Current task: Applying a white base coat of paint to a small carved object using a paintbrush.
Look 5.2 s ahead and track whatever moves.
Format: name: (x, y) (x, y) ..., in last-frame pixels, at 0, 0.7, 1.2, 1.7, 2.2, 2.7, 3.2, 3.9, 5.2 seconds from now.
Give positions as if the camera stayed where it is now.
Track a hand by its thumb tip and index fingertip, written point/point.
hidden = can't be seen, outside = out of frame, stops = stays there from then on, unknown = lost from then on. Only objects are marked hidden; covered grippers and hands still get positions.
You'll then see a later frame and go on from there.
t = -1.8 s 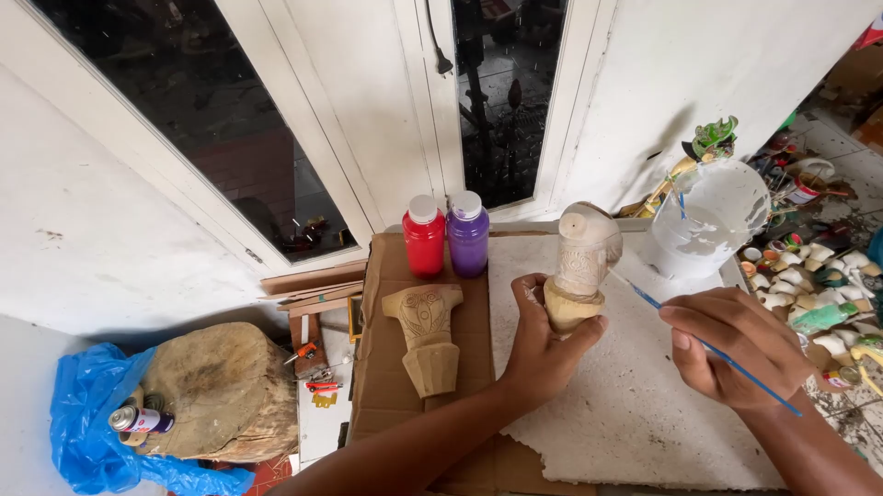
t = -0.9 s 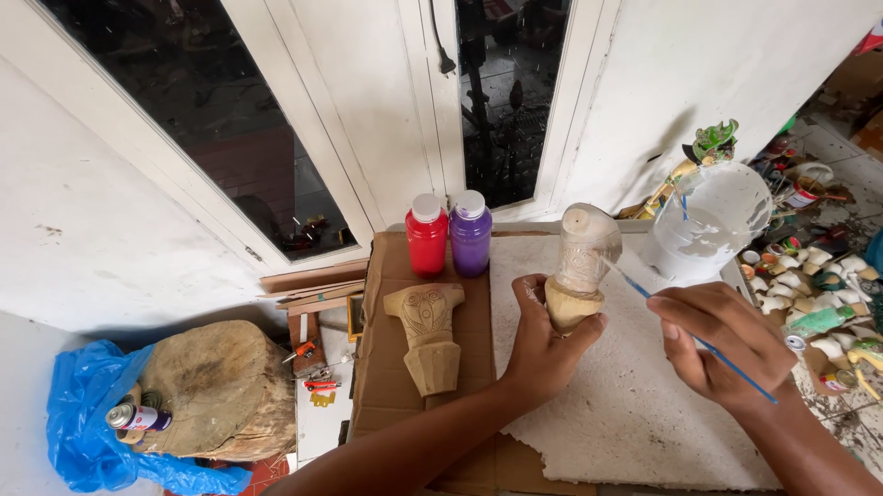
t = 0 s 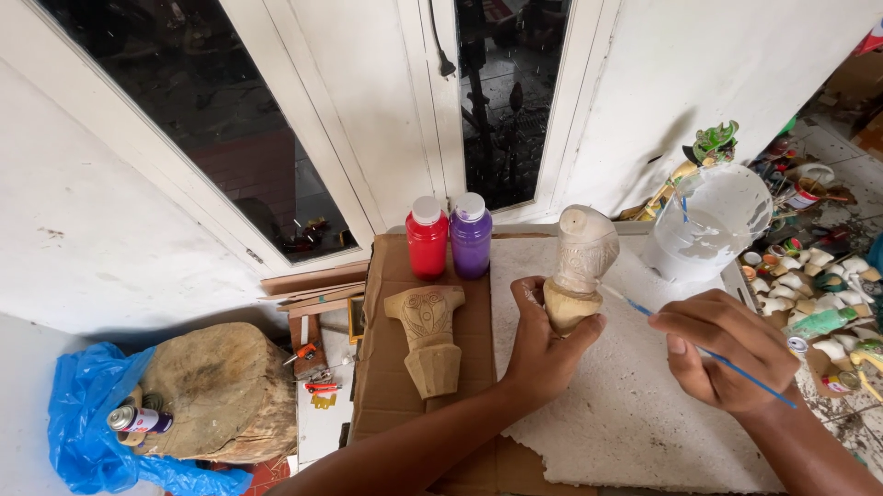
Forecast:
thin blue paintbrush: (698, 346) (698, 333) (703, 331) (698, 320) (699, 336) (691, 340) (689, 342) (688, 353) (671, 349)
right hand: (666, 332)/(663, 320) (667, 318)/(663, 307) (671, 311)/(667, 300) (674, 306)/(666, 295) (671, 317)/(660, 307) (663, 323)/(654, 310) (658, 327)/(650, 316) (659, 337)/(646, 329) (643, 339)/(629, 322)

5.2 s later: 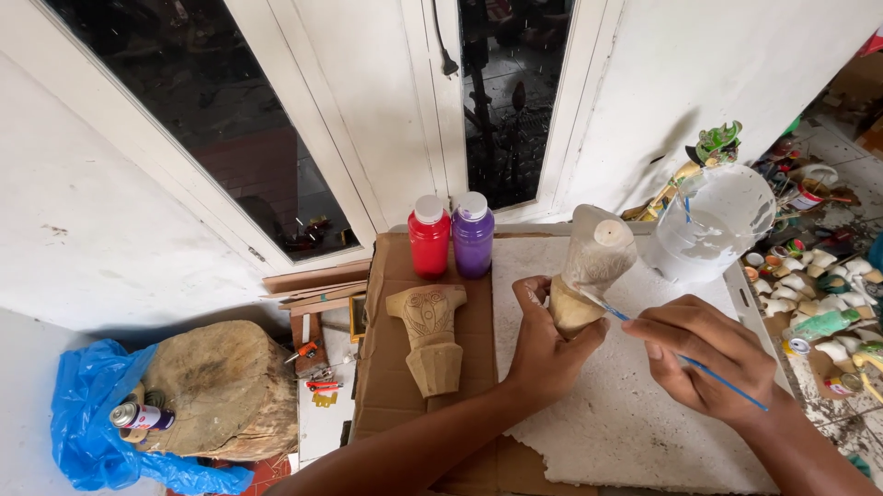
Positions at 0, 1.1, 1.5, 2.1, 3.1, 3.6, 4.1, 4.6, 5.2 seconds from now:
thin blue paintbrush: (675, 350) (714, 336) (697, 338) (697, 348) (698, 346) (820, 340) (817, 217) (769, 203) (796, 206)
left hand: (600, 325)/(556, 284) (600, 322)/(565, 291) (600, 324)/(562, 294) (601, 328)/(562, 290) (603, 326)/(560, 289) (608, 327)/(567, 292) (604, 325)/(579, 295) (597, 325)/(589, 300) (591, 323)/(597, 290)
right hand: (647, 340)/(633, 323) (681, 321)/(669, 313) (666, 328)/(656, 318) (665, 334)/(657, 324) (665, 328)/(659, 320) (787, 311)/(760, 298) (790, 201)/(786, 226) (748, 198)/(768, 222) (769, 194)/(790, 244)

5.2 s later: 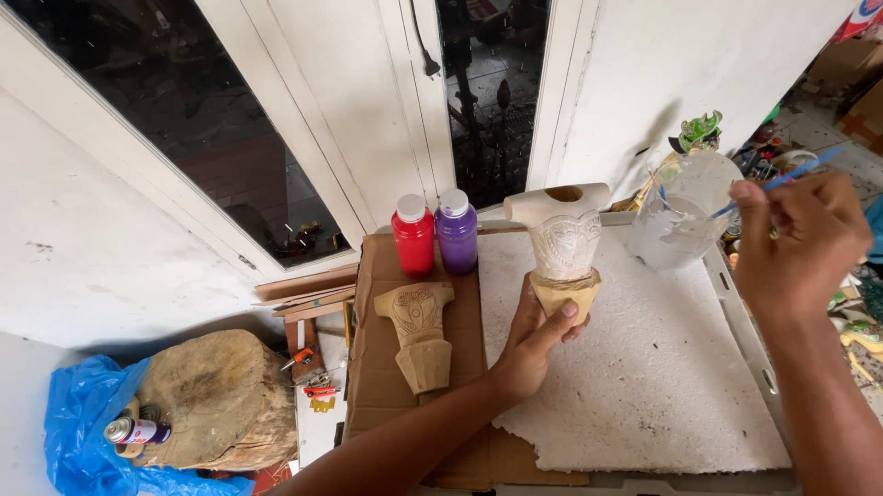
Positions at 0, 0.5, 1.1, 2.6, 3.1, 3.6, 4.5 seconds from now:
thin blue paintbrush: (767, 186) (744, 188) (743, 318) (705, 327) (737, 318) (717, 334) (700, 343)
left hand: (573, 308)/(579, 276) (581, 313)/(583, 281) (565, 305)/(581, 286) (592, 318)/(566, 271) (596, 323)/(571, 272) (596, 327)/(575, 275) (593, 320)/(570, 276)
right hand: (742, 175)/(763, 223) (723, 184)/(739, 194) (713, 295)/(713, 293) (672, 311)/(673, 299) (710, 296)/(706, 287) (684, 316)/(683, 307) (664, 325)/(662, 312)

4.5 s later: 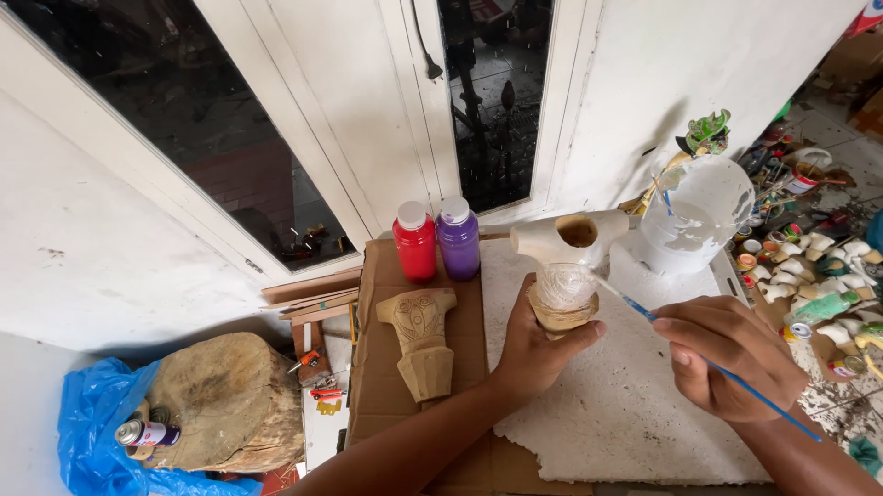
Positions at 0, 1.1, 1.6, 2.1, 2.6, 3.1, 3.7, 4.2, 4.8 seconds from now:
carved wooden torso with white paint: (566, 274) (565, 270) (565, 268) (566, 268) (567, 268) (569, 270) (587, 287) (585, 285) (592, 286)
thin blue paintbrush: (705, 357) (709, 356) (700, 352) (694, 334) (687, 336) (687, 362) (705, 349) (730, 362) (746, 337)
right hand: (669, 338)/(667, 325) (673, 335)/(667, 323) (662, 332)/(659, 320) (662, 314)/(660, 302) (655, 323)/(651, 306) (651, 342)/(647, 328) (680, 328)/(668, 315) (681, 336)/(674, 324) (713, 316)/(702, 302)

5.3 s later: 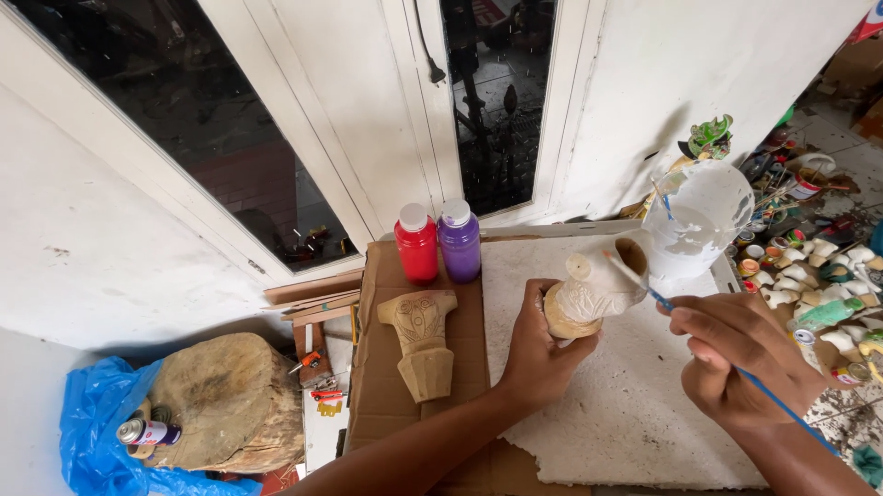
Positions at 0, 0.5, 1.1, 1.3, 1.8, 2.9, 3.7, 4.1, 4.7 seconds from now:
carved wooden torso with white paint: (592, 288) (592, 287) (595, 286) (590, 285) (590, 282) (588, 275) (583, 272) (579, 272) (574, 269)
thin blue paintbrush: (722, 354) (713, 357) (759, 379) (713, 377) (759, 372) (711, 379) (707, 362) (696, 353) (689, 351)
right hand: (691, 330)/(683, 317) (679, 335)/(675, 320) (732, 354)/(721, 343) (671, 355)/(667, 338) (715, 342)/(703, 329) (660, 358)/(666, 345) (664, 340)/(666, 326) (660, 340)/(657, 320) (652, 332)/(649, 321)

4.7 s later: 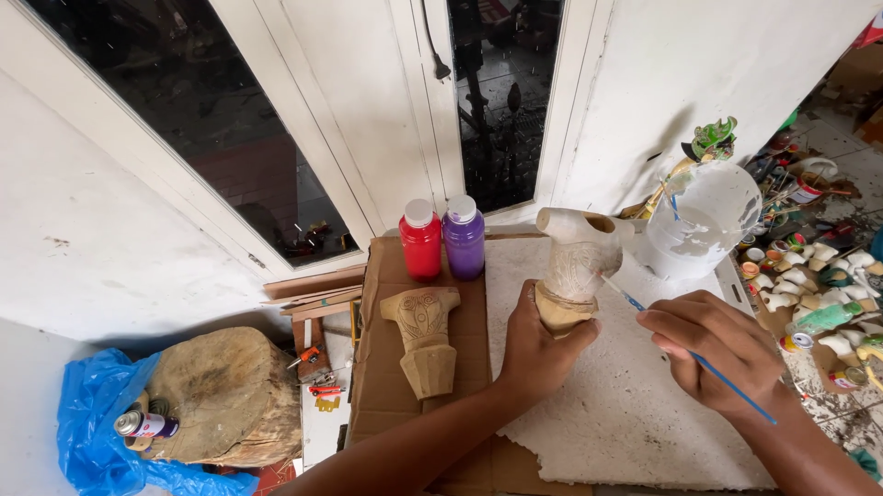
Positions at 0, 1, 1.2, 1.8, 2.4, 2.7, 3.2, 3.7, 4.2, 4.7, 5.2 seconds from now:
thin blue paintbrush: (688, 350) (710, 337) (715, 350) (692, 340) (697, 341) (673, 361) (698, 349) (694, 351) (683, 346) stops
right hand: (651, 330)/(649, 320) (673, 309)/(671, 300) (676, 325)/(671, 315) (653, 320)/(650, 312) (661, 316)/(662, 305) (625, 352)/(632, 324) (647, 328)/(659, 310) (648, 330)/(654, 316) (639, 334)/(646, 317) stops

